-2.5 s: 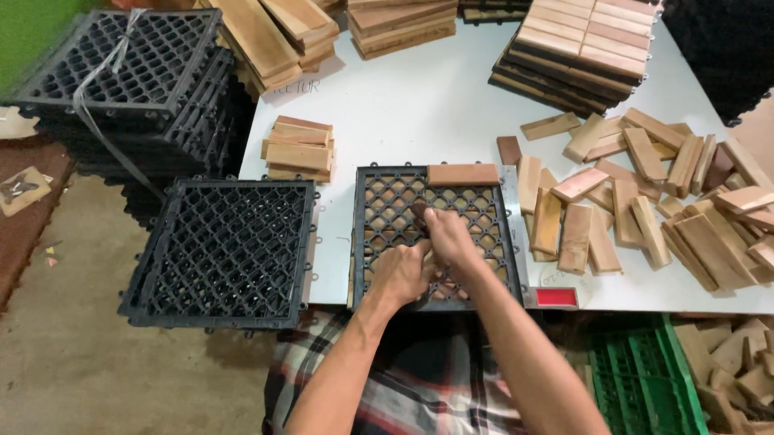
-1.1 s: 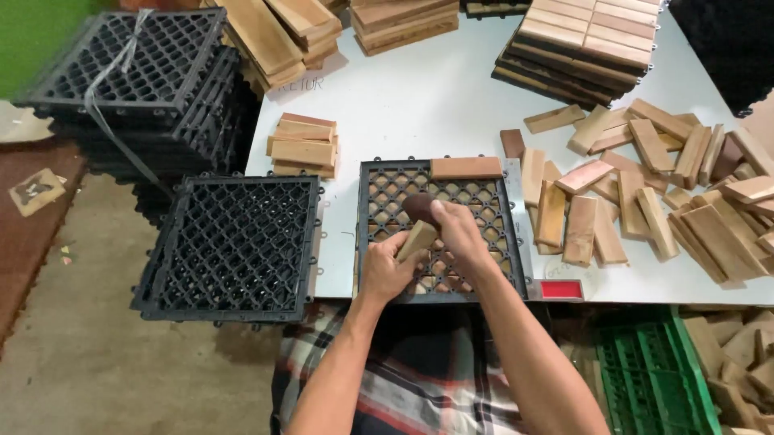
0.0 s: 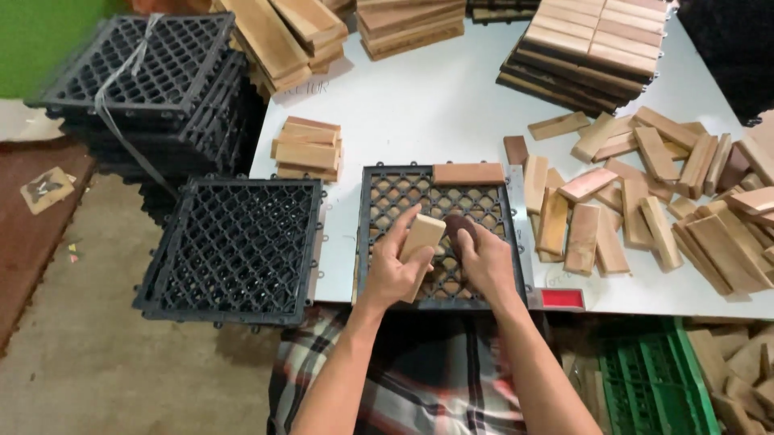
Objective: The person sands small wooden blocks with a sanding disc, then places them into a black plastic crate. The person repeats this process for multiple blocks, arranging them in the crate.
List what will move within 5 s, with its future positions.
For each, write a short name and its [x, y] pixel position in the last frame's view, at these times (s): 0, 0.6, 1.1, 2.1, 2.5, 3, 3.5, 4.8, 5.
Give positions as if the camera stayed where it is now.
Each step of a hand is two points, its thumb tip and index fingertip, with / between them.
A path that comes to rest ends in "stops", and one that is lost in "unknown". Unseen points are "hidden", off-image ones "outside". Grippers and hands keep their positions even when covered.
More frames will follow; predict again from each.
light wooden block: [420, 248] [426, 245] [422, 225] [471, 198] [473, 191] stops
round sanding disc: [460, 228] [445, 260] stops
left hand: [429, 249]/[417, 205] [421, 228]/[413, 197] [395, 229]/[379, 191] [462, 206]/[438, 187] [459, 198]/[433, 181] [462, 201]/[435, 183] [501, 203]/[482, 166] [474, 203]/[463, 164] [472, 204]/[465, 167]
right hand: [459, 231]/[461, 223] [430, 280]/[434, 243] [448, 258]/[465, 207] [493, 211]/[507, 190] [492, 204]/[506, 201] [495, 204]/[509, 198] [495, 206]/[506, 199] [459, 202]/[485, 180] [460, 201]/[486, 181]

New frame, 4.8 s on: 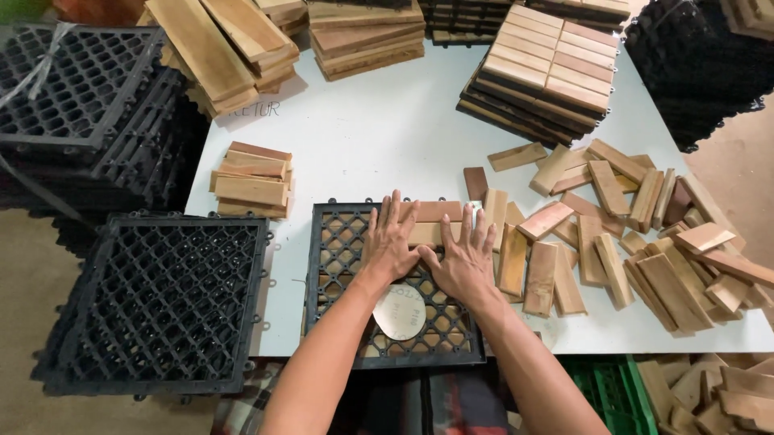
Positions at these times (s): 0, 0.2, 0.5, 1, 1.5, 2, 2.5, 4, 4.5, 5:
metal try square with red handle: [476, 210] [476, 210] [476, 210] [476, 210] [483, 282] [468, 273] [469, 276] [465, 266] [479, 284] [483, 292]
left hand: [433, 247]/[421, 204] [431, 247]/[424, 206] [432, 248]/[433, 215] [432, 248]/[434, 218] [432, 248]/[434, 218] [435, 245]/[434, 218] [435, 246]/[433, 219] [433, 245]/[430, 209] stops
right hand: [416, 247]/[444, 220] [418, 245]/[446, 220] [418, 259]/[450, 233] [435, 253]/[458, 232] [471, 269]/[484, 274] [455, 262]/[466, 263] [467, 254]/[476, 263] [461, 233]/[467, 244] [464, 263]/[477, 264] [588, 266]/[608, 256]

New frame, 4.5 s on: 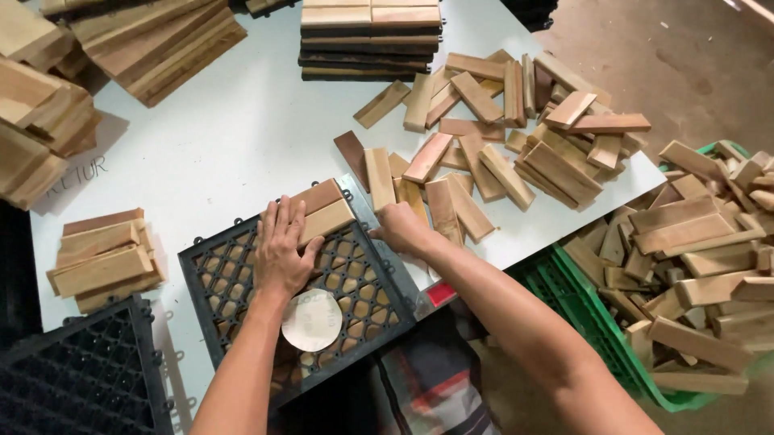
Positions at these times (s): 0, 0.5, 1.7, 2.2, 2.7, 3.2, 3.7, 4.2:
round sanding disc: [312, 320] [312, 320] [312, 320] [312, 320] [312, 320] [312, 333] [314, 314] [260, 322]
light wooden block: [507, 176] [500, 166] [294, 269] [255, 307] [243, 314] [240, 314] [226, 314] [215, 307]
left hand: [323, 239]/[304, 203] [333, 242]/[302, 203] [280, 300]/[242, 252] [235, 317]/[198, 290] [228, 298]/[236, 285] [267, 298]/[246, 293] [214, 305]/[236, 301] [207, 302]/[244, 296]
right hand: [368, 236]/[382, 231] [485, 184]/[499, 165] [344, 255]/[350, 224] [308, 314]/[314, 278] [340, 298]/[334, 288] [322, 328]/[331, 298] [326, 302]/[327, 282] [251, 281]/[276, 292]

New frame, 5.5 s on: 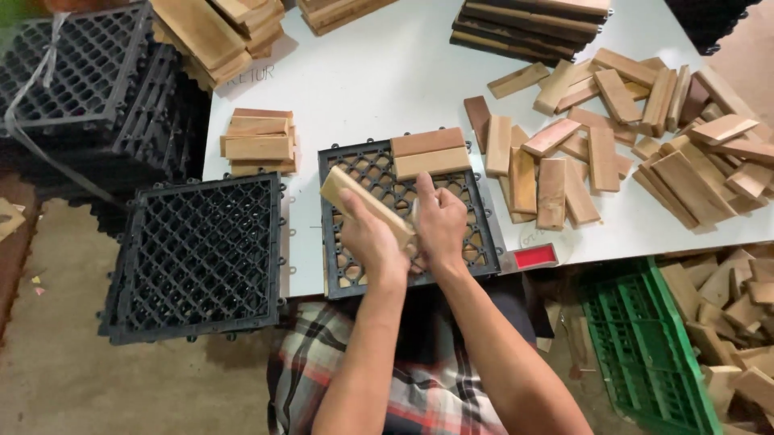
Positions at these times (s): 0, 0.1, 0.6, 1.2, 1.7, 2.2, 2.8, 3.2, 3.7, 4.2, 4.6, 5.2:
round sanding disc: [416, 217] [428, 222] [414, 246] [436, 232] [423, 221] [434, 226] [459, 221] [474, 218] [491, 215] [400, 242] [389, 229] [401, 259]
light wooden block: [366, 208] [366, 206] [363, 199] [366, 215] [371, 214] [388, 205] [489, 224] [515, 242] [474, 244] [382, 247] [380, 253] [378, 262]
left hand: [345, 189]/[381, 206] [341, 186]/[374, 206] [354, 192]/[379, 207] [345, 194]/[363, 208] [348, 192]/[371, 205] [396, 190]/[398, 210] [494, 236]/[495, 223] [519, 257]/[518, 248] [480, 258]/[458, 255] [404, 254]/[377, 268] [393, 266]/[373, 281] [405, 272]/[379, 285]
right hand: [422, 175]/[426, 216] [441, 182]/[434, 224] [423, 190]/[431, 220] [470, 177]/[452, 219] [437, 182]/[435, 220] [461, 175]/[453, 203] [528, 138]/[539, 162] [560, 161]/[542, 185] [474, 174]/[489, 199] [373, 189]/[394, 213] [373, 187]/[400, 211] [363, 216]/[393, 232]

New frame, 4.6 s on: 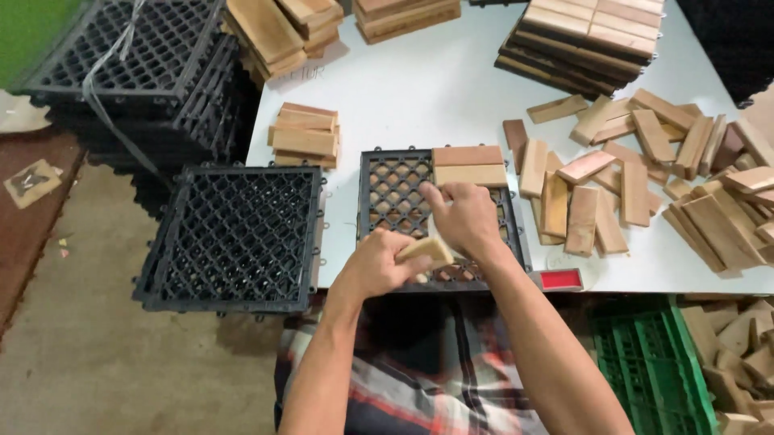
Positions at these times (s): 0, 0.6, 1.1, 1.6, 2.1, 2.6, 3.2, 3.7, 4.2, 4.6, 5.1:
round sanding disc: [435, 230] [442, 259] [451, 255] [464, 244] [478, 232] [471, 237] [451, 266] [443, 263] [461, 260] [458, 243] [458, 238]
light wooden block: [424, 251] [421, 259] [432, 255] [435, 251] [447, 238] [455, 253] [439, 273] [435, 276] [440, 267] [442, 260] [431, 259]
left hand: [436, 265]/[413, 277] [447, 272]/[419, 282] [457, 267]/[417, 277] [451, 260]/[408, 269] [452, 245]/[455, 241] [466, 258]/[457, 274] [458, 275]/[431, 284] [442, 278]/[422, 282] [463, 269]/[433, 274] [458, 266]/[439, 270] [439, 255]/[444, 255]
right hand: [421, 189]/[442, 216] [408, 216]/[432, 234] [421, 200]/[439, 226] [431, 191]/[455, 222] [478, 180]/[469, 207] [456, 192]/[477, 215] [436, 214]/[451, 241] [432, 211]/[443, 238] [436, 205]/[457, 229] [448, 197]/[466, 216] [443, 225]/[461, 209]

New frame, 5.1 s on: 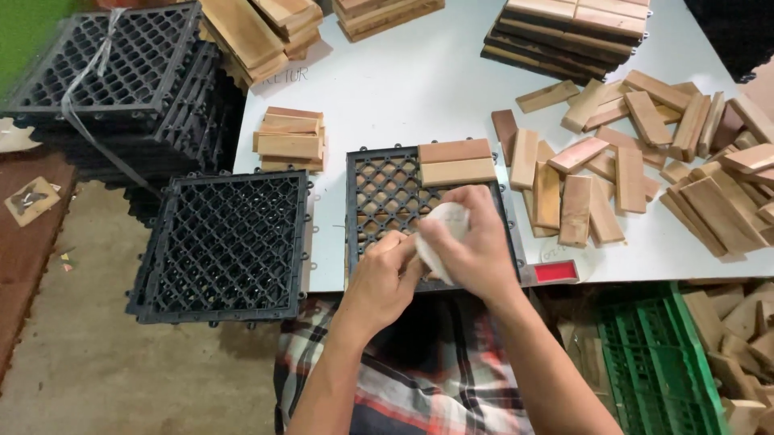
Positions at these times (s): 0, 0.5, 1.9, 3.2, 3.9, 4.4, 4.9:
round sanding disc: [440, 236] [438, 221] [432, 248] [469, 254] [434, 226] [455, 226] [410, 297]
light wooden block: [414, 259] [419, 256] [409, 269] [411, 236] [404, 230] [393, 231] [363, 221]
left hand: [422, 254]/[428, 254] [423, 261]/[430, 251] [418, 281]/[423, 262] [400, 253]/[388, 244] [369, 199]/[404, 221] [373, 199]/[393, 220] [328, 199]/[364, 219]
right hand: [423, 224]/[442, 206] [433, 191]/[446, 200] [421, 207]/[432, 220] [464, 217]/[457, 228] [448, 192]/[438, 237] [461, 184]/[453, 234] [410, 241]/[422, 277]

